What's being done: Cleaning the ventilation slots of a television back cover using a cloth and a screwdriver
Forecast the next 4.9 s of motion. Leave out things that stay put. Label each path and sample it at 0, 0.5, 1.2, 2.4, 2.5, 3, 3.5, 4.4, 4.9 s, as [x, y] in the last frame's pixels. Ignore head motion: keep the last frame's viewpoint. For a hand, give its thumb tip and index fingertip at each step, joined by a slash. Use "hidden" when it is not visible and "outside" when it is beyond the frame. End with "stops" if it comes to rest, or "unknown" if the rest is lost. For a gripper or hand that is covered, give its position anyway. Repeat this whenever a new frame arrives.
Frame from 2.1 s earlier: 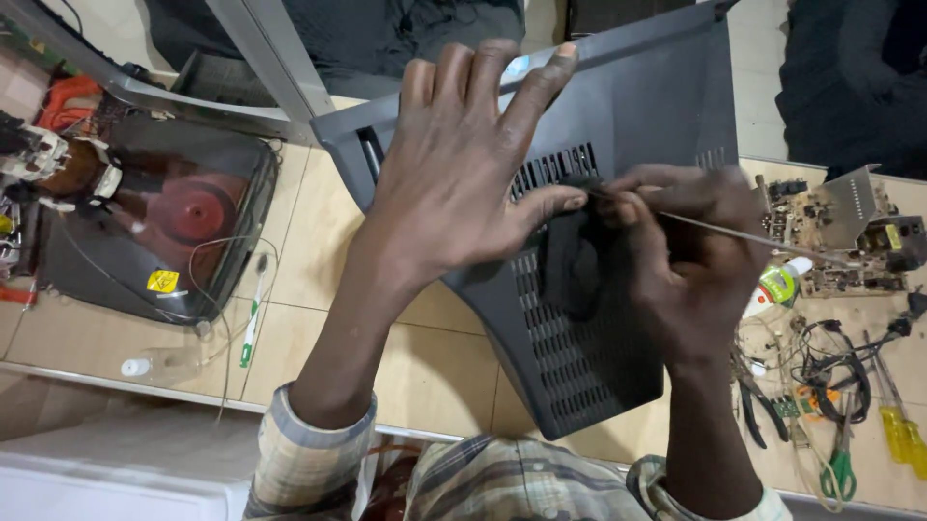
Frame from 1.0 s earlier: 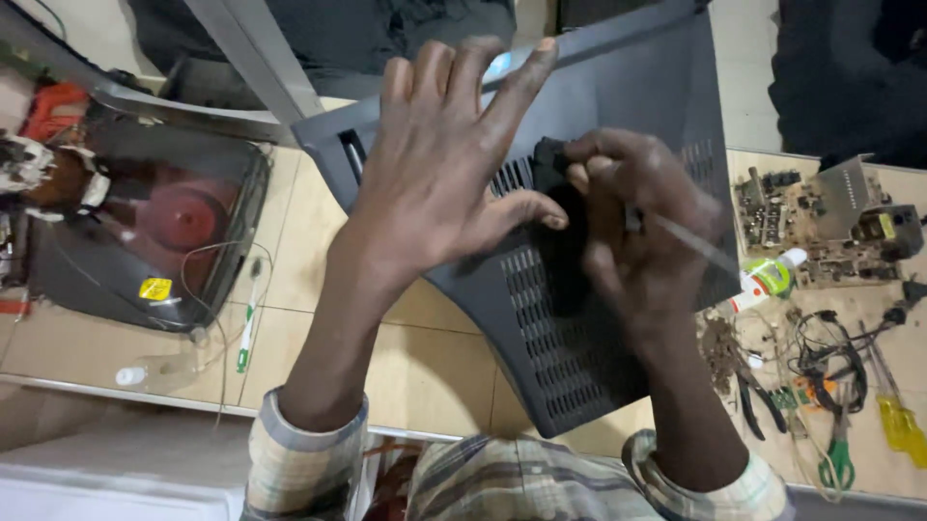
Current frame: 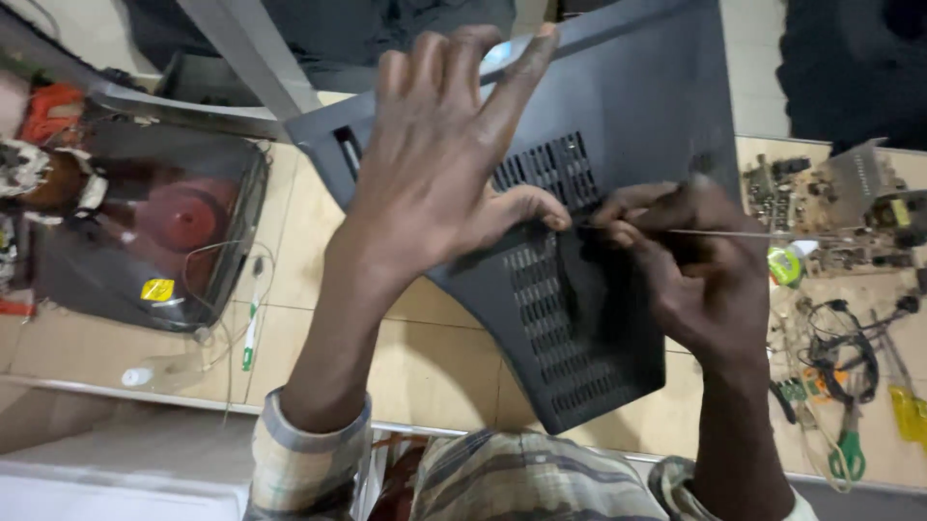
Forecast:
black cloth: [594, 282] [595, 284] [600, 294] [565, 256] [564, 262] [560, 266] [563, 310] [551, 264] [554, 279]
thin metal screwdriver: [713, 233] [718, 238] [758, 280] [664, 206] [674, 217] [667, 262] [696, 287] [665, 216] [673, 279]
left hand: [564, 212]/[547, 34] [574, 220]/[547, 34] [576, 215]/[548, 33] [569, 212]/[553, 45] [576, 215]/[550, 43] [590, 228]/[547, 43] [565, 210]/[538, 38] [578, 229]/[541, 38] [575, 218]/[546, 33]
right hand: [626, 220]/[638, 239] [649, 217]/[678, 225] [651, 252]/[660, 265] [595, 157]/[611, 197] [596, 167]/[613, 204] [606, 187]/[628, 215] [634, 238]/[659, 257] [596, 157]/[622, 208] [622, 208]/[624, 218]

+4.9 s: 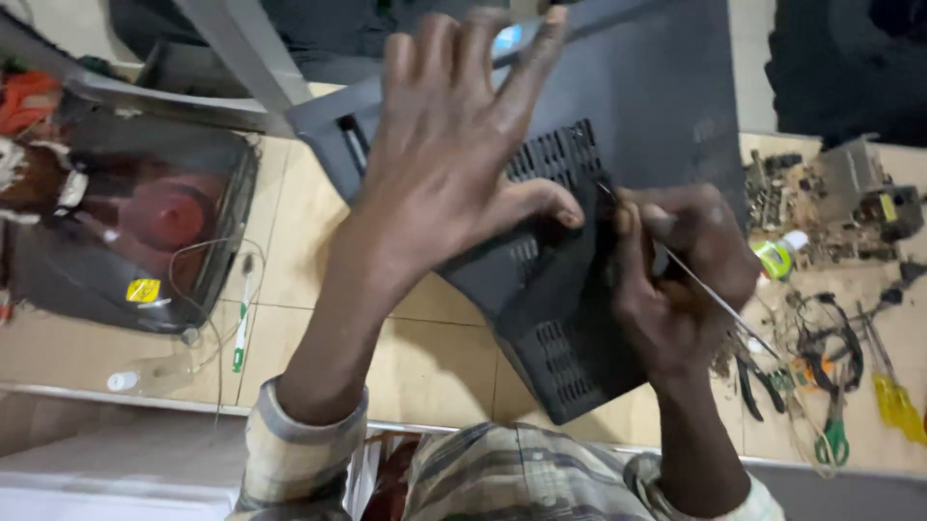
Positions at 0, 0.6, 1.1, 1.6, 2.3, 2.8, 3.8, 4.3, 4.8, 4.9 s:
black cloth: [561, 269] [566, 291] [570, 281] [553, 270] [568, 246] [566, 246] [577, 262] [574, 308] [584, 354] [584, 351]
thin metal screwdriver: [684, 269] [672, 302] [671, 290] [664, 273] [679, 232] [677, 228] [681, 248] [672, 320] [717, 349] [713, 346]
left hand: [582, 207]/[558, 11] [581, 206]/[559, 10] [585, 204]/[559, 3] [578, 195]/[558, 8] [585, 212]/[554, 11] [584, 204]/[552, 15] [581, 190]/[558, 3] [569, 174]/outside unknown
right hand: [632, 197]/[634, 206] [635, 239]/[651, 238] [636, 223]/[635, 231] [619, 199]/[626, 216] [636, 145]/[631, 165] [617, 133]/[630, 179] [636, 184]/[650, 219] [635, 245]/[636, 263] [666, 305]/[690, 326] [660, 300]/[679, 319]

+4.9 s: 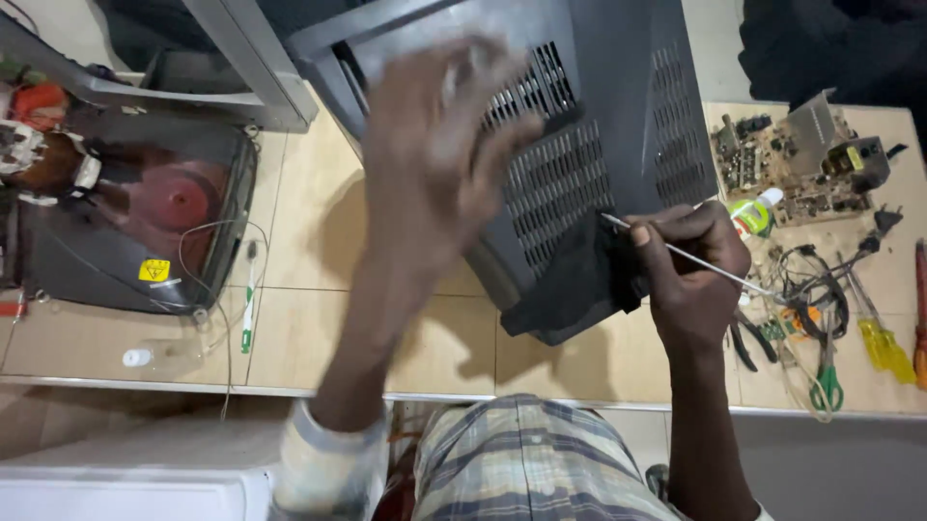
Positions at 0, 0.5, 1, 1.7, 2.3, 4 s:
dark gray television back cover: [556, 116] [556, 116] [556, 116] [588, 146] [595, 146] hidden
black cloth: [579, 282] [596, 291] [506, 289] [522, 197] [598, 365] [528, 279]
thin metal screwdriver: [692, 258] [720, 254] [798, 219] [636, 167] [799, 169] [589, 278]
left hand: [546, 117]/[520, 59] [584, 303]/[579, 299] [498, 316]/[481, 307] [545, 221]/[546, 187] [577, 359]/[573, 357] unknown
right hand: [642, 225]/[661, 239] [664, 233]/[693, 240] [788, 191]/[731, 237] [658, 150]/[632, 110] [807, 158]/[707, 189] [542, 237]/[552, 258]

